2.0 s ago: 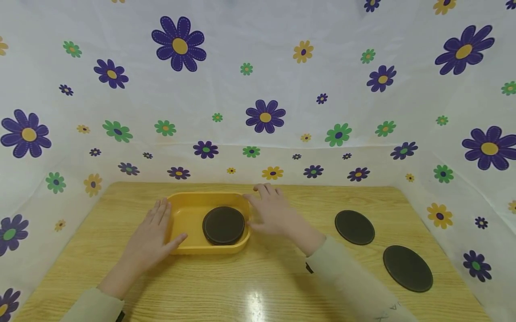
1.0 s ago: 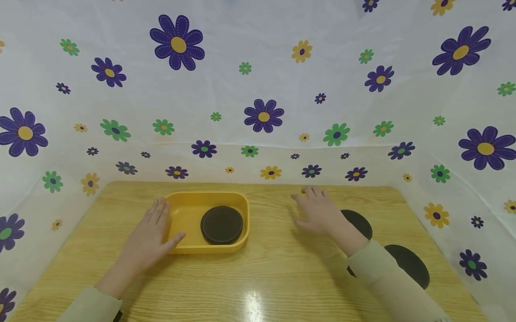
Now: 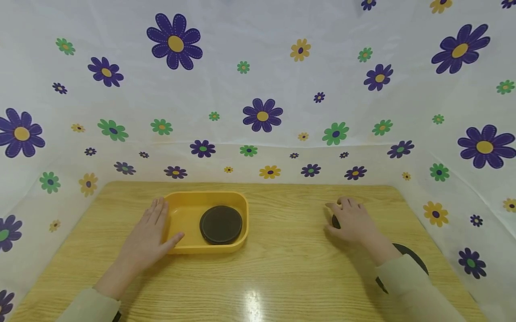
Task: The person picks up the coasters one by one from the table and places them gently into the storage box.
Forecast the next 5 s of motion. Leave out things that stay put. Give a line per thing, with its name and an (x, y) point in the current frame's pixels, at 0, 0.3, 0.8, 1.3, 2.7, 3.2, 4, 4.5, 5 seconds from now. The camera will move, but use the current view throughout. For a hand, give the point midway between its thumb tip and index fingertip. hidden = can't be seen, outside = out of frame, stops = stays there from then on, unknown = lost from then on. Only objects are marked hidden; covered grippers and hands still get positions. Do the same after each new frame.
round black coaster: (351, 225) (351, 225) (351, 225) (351, 223) (324, 210) (296, 202) (257, 200) (239, 208) (224, 217)
right hand: (324, 214) (330, 217) (332, 218) (334, 219) (311, 207) (284, 202) (246, 202) (228, 210) (212, 218)

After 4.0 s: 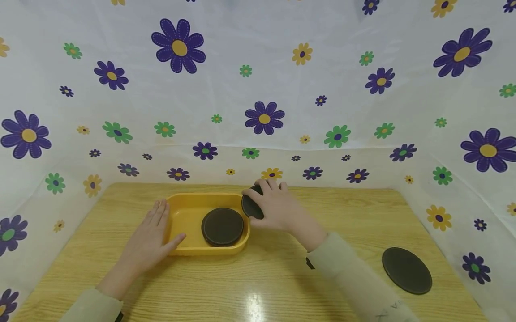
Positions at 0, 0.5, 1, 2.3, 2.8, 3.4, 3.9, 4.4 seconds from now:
round black coaster: (259, 202) (241, 210) (225, 219) (223, 225) stops
right hand: (248, 204) (230, 212) (213, 220) (215, 220) (228, 218) (259, 217) (292, 219) (323, 224)

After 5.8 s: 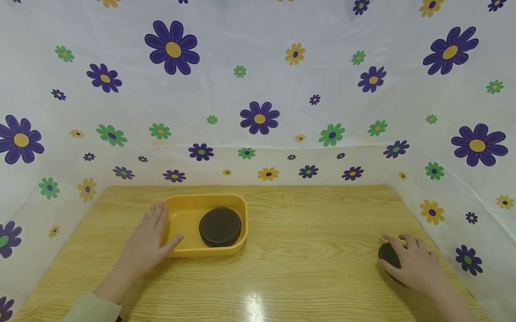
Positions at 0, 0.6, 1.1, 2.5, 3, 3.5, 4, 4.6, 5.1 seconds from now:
round black coaster: (401, 264) (401, 264) (401, 264) (331, 212) (297, 202) (271, 199) (248, 204) (227, 215) (219, 223)
right hand: (377, 244) (380, 248) (380, 248) (318, 206) (287, 198) (260, 197) (237, 204) (216, 217) (207, 222)

